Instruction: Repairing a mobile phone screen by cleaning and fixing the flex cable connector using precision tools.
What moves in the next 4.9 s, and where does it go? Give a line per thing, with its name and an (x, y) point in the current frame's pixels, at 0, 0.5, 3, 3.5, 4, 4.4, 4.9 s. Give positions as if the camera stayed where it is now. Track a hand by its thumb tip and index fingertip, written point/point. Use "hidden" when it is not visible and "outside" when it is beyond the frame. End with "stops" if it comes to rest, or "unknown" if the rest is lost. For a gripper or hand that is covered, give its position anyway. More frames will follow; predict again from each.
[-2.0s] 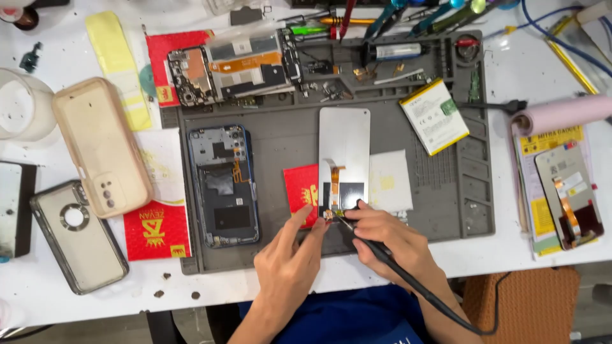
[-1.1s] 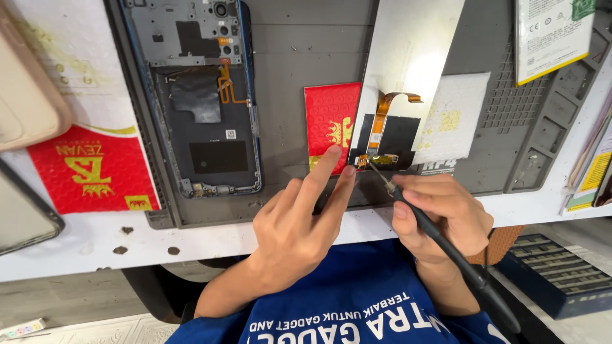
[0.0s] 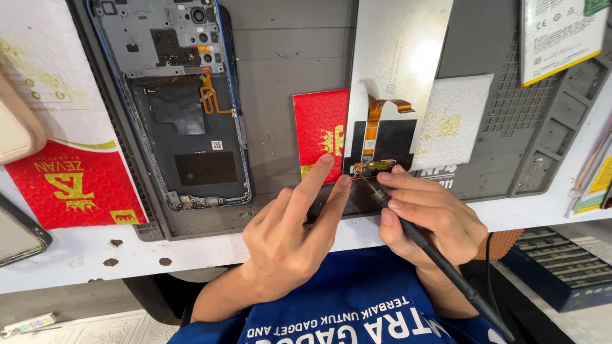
left hand: (340, 179)/(341, 181) (340, 177)/(343, 179) (310, 171)/(300, 133) (351, 200)/(348, 202) (362, 203)/(358, 200) (335, 184)/(348, 186) (359, 195)/(334, 212)

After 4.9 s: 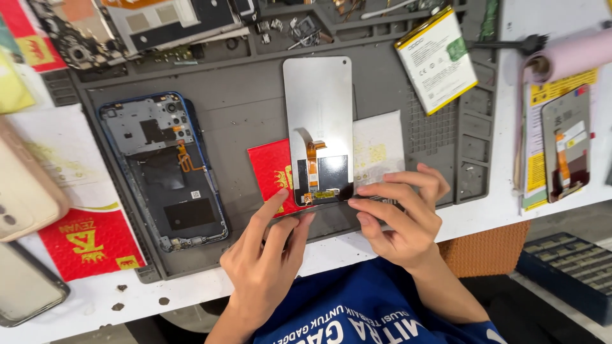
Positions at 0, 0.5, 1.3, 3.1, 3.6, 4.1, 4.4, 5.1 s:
crumpled white tissue: hidden hidden hidden hidden hidden outside (401, 264) (335, 208)
left hand: (310, 212)/(290, 229) (318, 251)/(286, 258) outside unknown
right hand: (366, 213)/(351, 205) (347, 222)/(343, 223) (359, 194)/(359, 184) (420, 177)/(412, 172) (401, 220)/(420, 218) outside (413, 270)/(414, 257) (323, 218)/(313, 200)

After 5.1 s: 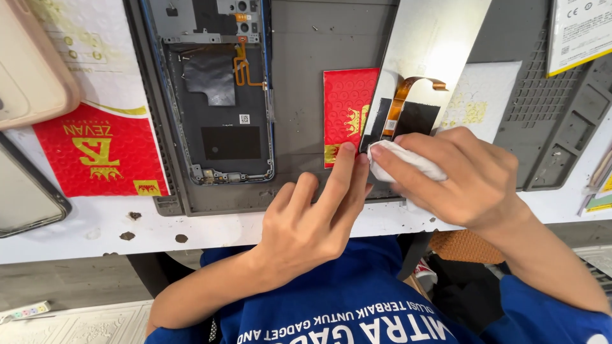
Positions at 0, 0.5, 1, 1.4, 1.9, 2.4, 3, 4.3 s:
crumpled white tissue: (406, 164) (396, 155) (465, 159) (485, 180) (448, 172) (437, 146) (428, 129) (425, 112)
left hand: (369, 178)/(361, 158) (367, 173)/(361, 154) (360, 162)/(363, 153) (369, 171)/(367, 154) (372, 177)/(369, 158) (371, 167)/(366, 156) (361, 165)/(366, 152) (368, 163)/(381, 150)
right hand: (389, 175)/(377, 150) (388, 170)/(376, 141) (454, 153)/(462, 136) (491, 145)/(516, 126) (419, 169)/(423, 159) (411, 140)/(383, 144) (407, 140)/(406, 137) (421, 153)/(412, 145)

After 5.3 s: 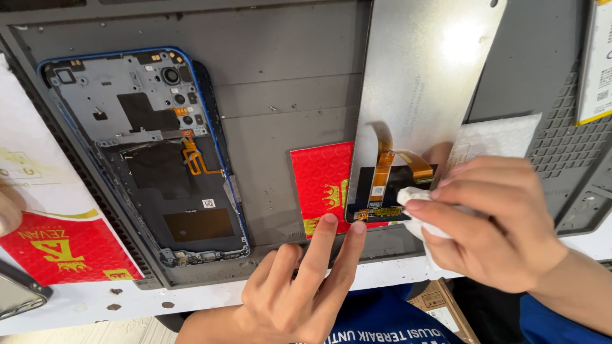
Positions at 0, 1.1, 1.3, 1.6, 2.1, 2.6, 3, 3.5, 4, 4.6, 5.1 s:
phone screen panel with orange flex cable: (421, 103) (444, 194) (463, 264) hidden hidden hidden hidden hidden hidden hidden hidden
left hand: (342, 247)/(357, 225) (367, 237)/(364, 211) (389, 307)/(385, 270) unknown
right hand: (419, 217)/(414, 201) (430, 229)/(465, 171) (497, 310)/(487, 176) unknown

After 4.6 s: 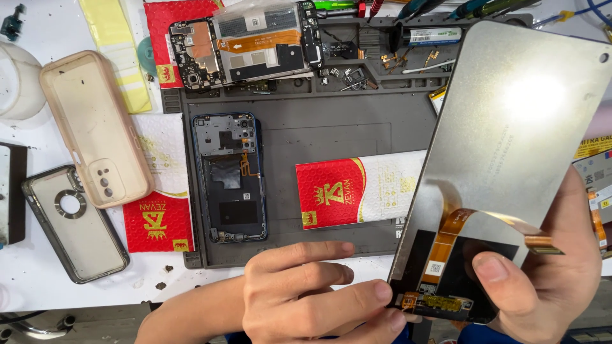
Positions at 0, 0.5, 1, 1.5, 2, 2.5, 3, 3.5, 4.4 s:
phone screen panel with orange flex cable: (497, 174) (494, 170) (478, 169) (473, 165) (464, 164) (495, 163) (500, 163) (527, 159) (533, 189)
left hand: (400, 305)/(381, 291) (399, 296)/(396, 303) (398, 298)/(401, 312) (402, 296)/(404, 308) (388, 282)/(402, 299) (387, 278)/(403, 294) (384, 279)/(402, 290) (373, 256)/(399, 274) (381, 255)/(394, 270)
right hand: (488, 249)/(524, 147) (485, 241)/(521, 144) (476, 232)/(510, 127) (471, 229)/(491, 131) (466, 225)/(486, 133) (479, 236)/(529, 132) (481, 239)/(529, 132) (492, 228)/(583, 222) (457, 308)/(455, 290)

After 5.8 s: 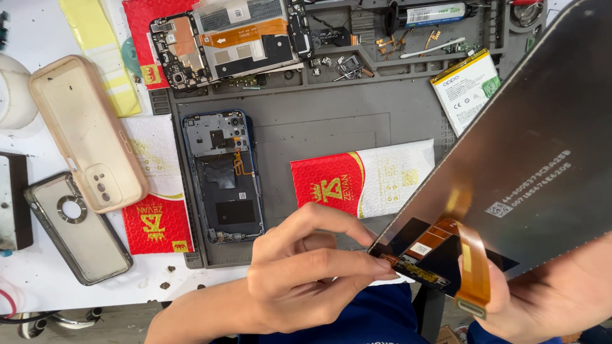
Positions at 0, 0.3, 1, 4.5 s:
phone screen panel with orange flex cable: (526, 162) (507, 152) (469, 153) (346, 169)
left hand: (381, 258)/(385, 265) (390, 296)/(359, 255) (386, 302)/(359, 255) (330, 239)/(323, 226)

